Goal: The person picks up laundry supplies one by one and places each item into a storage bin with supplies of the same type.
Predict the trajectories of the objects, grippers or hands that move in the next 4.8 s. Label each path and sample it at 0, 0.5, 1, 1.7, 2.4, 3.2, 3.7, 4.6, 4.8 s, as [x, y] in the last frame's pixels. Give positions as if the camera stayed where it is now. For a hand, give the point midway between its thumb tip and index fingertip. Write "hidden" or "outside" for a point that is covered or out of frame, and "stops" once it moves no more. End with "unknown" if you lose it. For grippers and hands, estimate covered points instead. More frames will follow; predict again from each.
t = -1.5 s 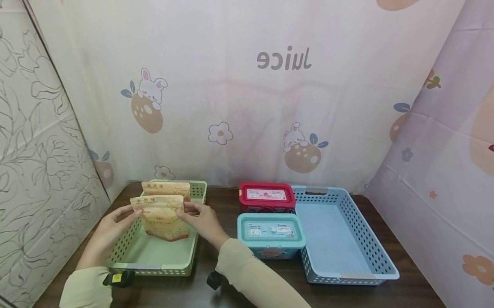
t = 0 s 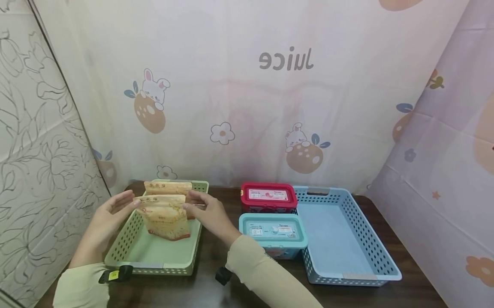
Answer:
left hand: [139, 197] [138, 192] [148, 193] [175, 195] [208, 204] [239, 214] [247, 218] [249, 222] [250, 224]
right hand: [192, 199] [193, 196] [199, 196] [222, 199] [256, 207] [279, 221] [293, 221] [307, 222] [307, 224]

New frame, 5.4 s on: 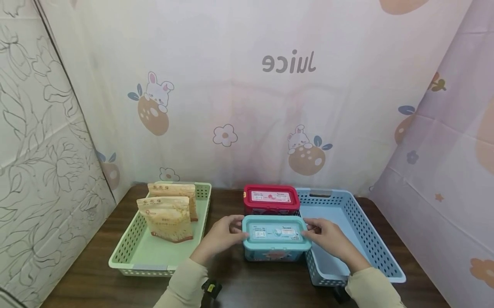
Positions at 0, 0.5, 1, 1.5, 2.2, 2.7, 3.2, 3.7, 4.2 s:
teal laundry pod box: [276, 237] [276, 238] [270, 239] [262, 239] stops
left hand: [254, 228] [254, 229] [248, 229] [240, 230] [236, 231] stops
right hand: [311, 228] [310, 229] [304, 231] [296, 232] stops

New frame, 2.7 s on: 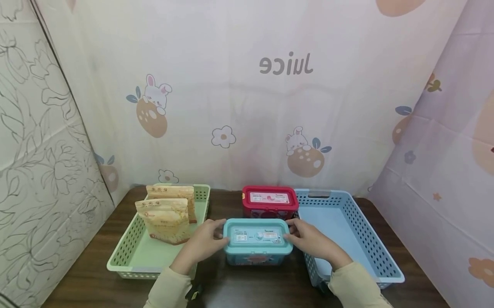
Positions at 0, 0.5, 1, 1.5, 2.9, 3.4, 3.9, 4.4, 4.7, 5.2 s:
teal laundry pod box: [258, 241] [258, 241] [258, 241] [258, 241] [258, 233] [260, 229] [262, 224] [267, 221] [278, 217] [296, 215]
left hand: [235, 232] [235, 232] [234, 234] [234, 234] [233, 220] [232, 217] [234, 211] [240, 208] [249, 206] [267, 204]
right hand: [291, 233] [293, 233] [293, 235] [292, 235] [295, 224] [299, 219] [304, 215] [309, 211] [319, 208] [338, 208]

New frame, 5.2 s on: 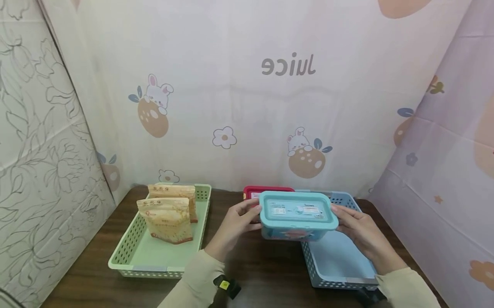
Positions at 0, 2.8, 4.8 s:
teal laundry pod box: [297, 216] [335, 202] [331, 211]
left hand: [269, 204] [313, 192] [314, 203]
right hand: [339, 209] [373, 197] [370, 209]

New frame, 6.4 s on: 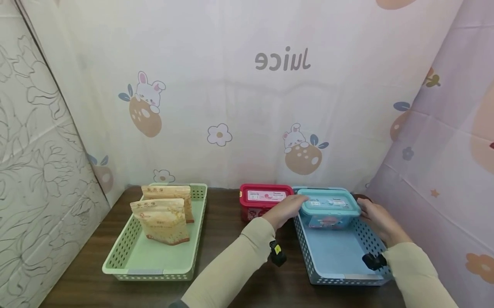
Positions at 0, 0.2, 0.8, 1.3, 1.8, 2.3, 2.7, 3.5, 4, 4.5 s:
left hand: [316, 199] [316, 198] [309, 194] [285, 186] [267, 183] [257, 180] [253, 180] [252, 189] stops

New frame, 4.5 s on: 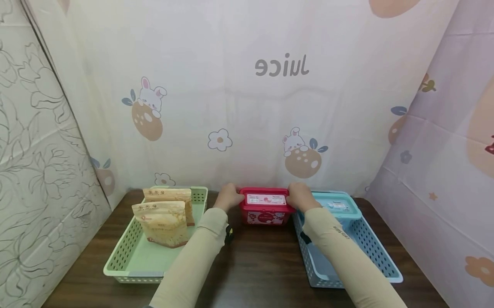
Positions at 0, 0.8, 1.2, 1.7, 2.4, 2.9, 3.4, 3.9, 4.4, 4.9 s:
red laundry pod box: [266, 206] [266, 208] [263, 212] [260, 220] [257, 231] [256, 237] stops
left hand: [250, 195] [249, 197] [245, 201] [242, 209] [237, 221] [235, 227] stops
right hand: [295, 199] [295, 200] [293, 203] [291, 210] [288, 220] [288, 226] [287, 228] [289, 227] [291, 230] [292, 231]

